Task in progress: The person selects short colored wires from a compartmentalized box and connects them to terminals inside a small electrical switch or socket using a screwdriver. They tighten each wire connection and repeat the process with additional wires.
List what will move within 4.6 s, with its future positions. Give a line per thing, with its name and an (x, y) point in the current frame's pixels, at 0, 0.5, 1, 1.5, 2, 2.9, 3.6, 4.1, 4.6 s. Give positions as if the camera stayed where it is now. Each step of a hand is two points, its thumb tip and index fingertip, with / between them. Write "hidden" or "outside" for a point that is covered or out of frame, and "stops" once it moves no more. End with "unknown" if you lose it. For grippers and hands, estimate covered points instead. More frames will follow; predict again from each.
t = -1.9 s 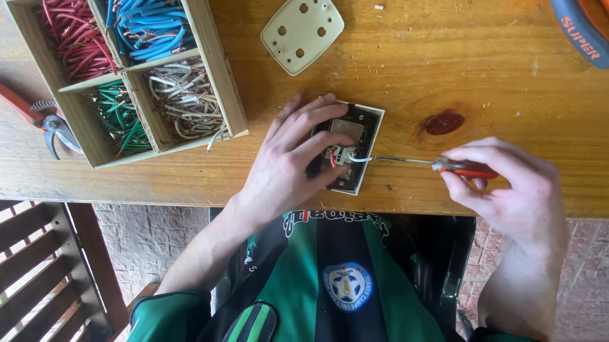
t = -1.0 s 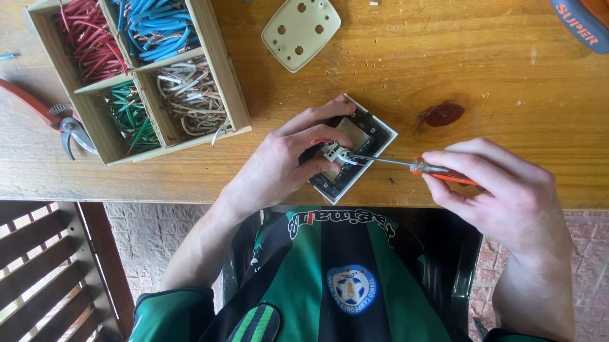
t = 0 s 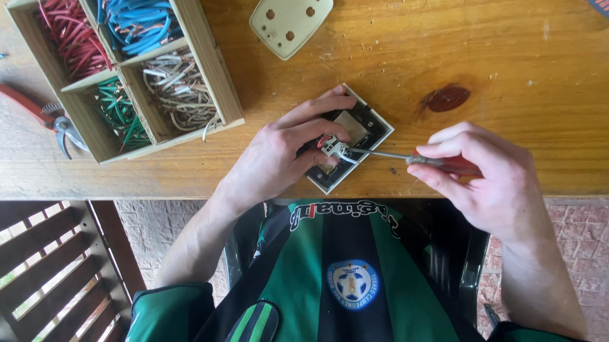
black and white electrical switch: (336, 140) (335, 138) (334, 140) (333, 140) (333, 140) (340, 139) (341, 135) (344, 139) (354, 128)
orange-handled screwdriver: (414, 159) (409, 164) (410, 162) (409, 160) (408, 163) (455, 103) (455, 103) (439, 181) (400, 185)
short white wire: (346, 158) (351, 154) (352, 151) (354, 149) (355, 149) (363, 141) (413, 122) stops
left hand: (337, 158)/(346, 141) (335, 158)/(348, 142) (339, 161)/(346, 142) (337, 161)/(345, 143) (333, 161)/(345, 144) (358, 150)/(336, 128) (350, 164)/(322, 128) (360, 165)/(333, 120) (369, 154)/(334, 116)
right hand: (412, 171)/(425, 155) (406, 161)/(422, 171) (399, 171)/(416, 157) (407, 162)/(413, 150) (403, 171)/(414, 146) (367, 151)/(376, 131) (423, 119)/(437, 111) (448, 189)/(448, 179) (402, 195)/(410, 188)

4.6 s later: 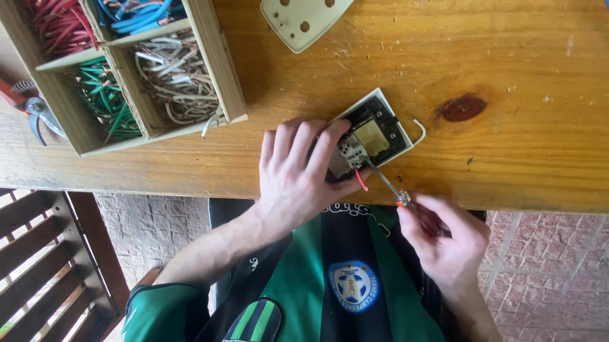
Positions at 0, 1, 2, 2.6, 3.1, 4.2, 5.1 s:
black and white electrical switch: (362, 139) (360, 142) (358, 143) (356, 144) (350, 138) stops
orange-handled screwdriver: (402, 198) (402, 204) (403, 204) (444, 193) (470, 124) stops
short white wire: (422, 132) (422, 132) (422, 132) (422, 132) (422, 132) (377, 172) (368, 160)
left hand: (375, 166)/(342, 125) (377, 172)/(341, 125) (374, 168)/(339, 129) (374, 168)/(338, 128) (365, 158)/(339, 117) (359, 164)/(344, 120) (357, 163)/(344, 118)
right hand: (402, 208)/(411, 200) (402, 203)/(419, 204) (410, 216)/(425, 207) (436, 202)/(460, 196) (432, 135)/(447, 126) (379, 177)/(385, 168) (365, 164)/(366, 163)

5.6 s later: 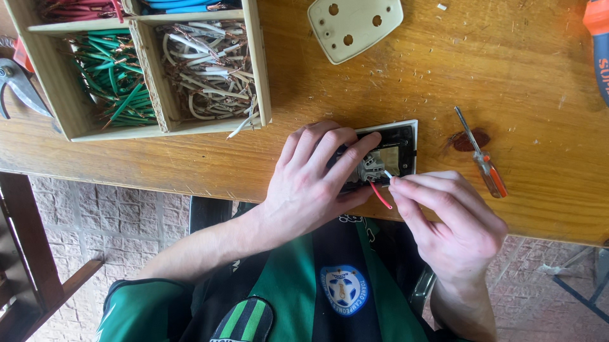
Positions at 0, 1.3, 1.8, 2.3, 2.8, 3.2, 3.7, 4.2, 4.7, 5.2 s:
short white wire: (390, 176) (386, 181) (384, 174) (384, 173) (382, 173) (388, 176) (384, 175) (416, 176) (425, 187) (434, 185)
left hand: (375, 179)/(374, 134) (375, 182)/(372, 133) (374, 182)/(372, 135) (373, 182)/(372, 135) (373, 187)/(370, 136) (377, 184)/(369, 135) (378, 181)/(370, 136) (385, 210)/(369, 146) (410, 176)/(411, 171) (407, 191)/(413, 170)
right hand: (393, 182)/(396, 182) (393, 182)/(392, 185) (391, 176)/(393, 178) (390, 170)/(394, 176) (385, 172)/(391, 175) (396, 171)/(398, 176) (390, 176)/(394, 176) (419, 176)/(428, 173) (428, 189)/(434, 180) (438, 181)/(444, 177)

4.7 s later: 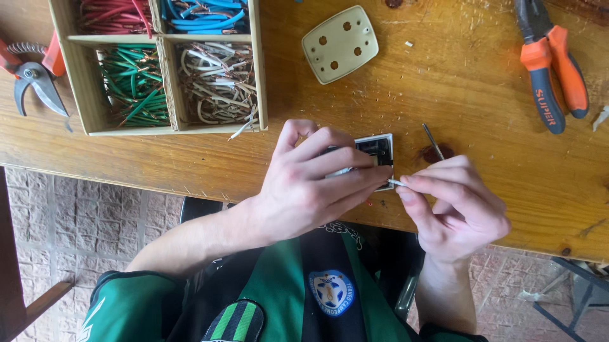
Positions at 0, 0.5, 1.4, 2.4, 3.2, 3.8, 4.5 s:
short white wire: (399, 182) (405, 181) (403, 175) (420, 185) (370, 179) (364, 171) (373, 178)
left hand: (387, 174)/(387, 168) (384, 186)/(389, 169) (382, 182)/(384, 156) (382, 197)/(385, 168) (354, 187)/(350, 144) (353, 185)/(349, 147) (357, 192)/(347, 145)
right hand: (402, 187)/(408, 180) (410, 181)/(416, 179) (411, 188)/(406, 164) (422, 195)/(418, 186) (373, 177)/(373, 177) (368, 175)/(369, 173) (403, 173)/(415, 149)

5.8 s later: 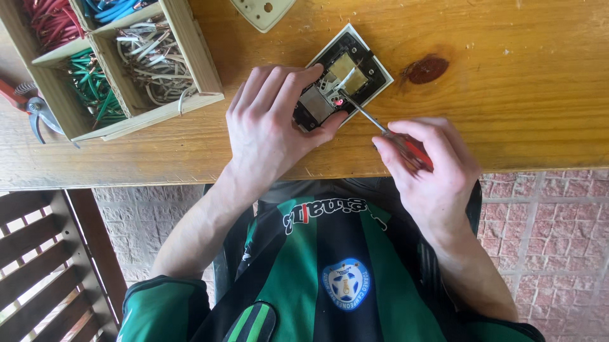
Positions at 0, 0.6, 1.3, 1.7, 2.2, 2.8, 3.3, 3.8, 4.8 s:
orange-handled screwdriver: (388, 134) (385, 132) (384, 138) (383, 138) (383, 136) (380, 141) (380, 140) (384, 136) (372, 143)
right hand: (377, 136)/(395, 127) (378, 133)/(389, 130) (376, 141)/(389, 133) (376, 144)/(390, 117) (379, 143)/(389, 134) (367, 150)/(382, 127) (374, 145)/(383, 139) (376, 141)/(395, 125) (370, 148)/(377, 160)

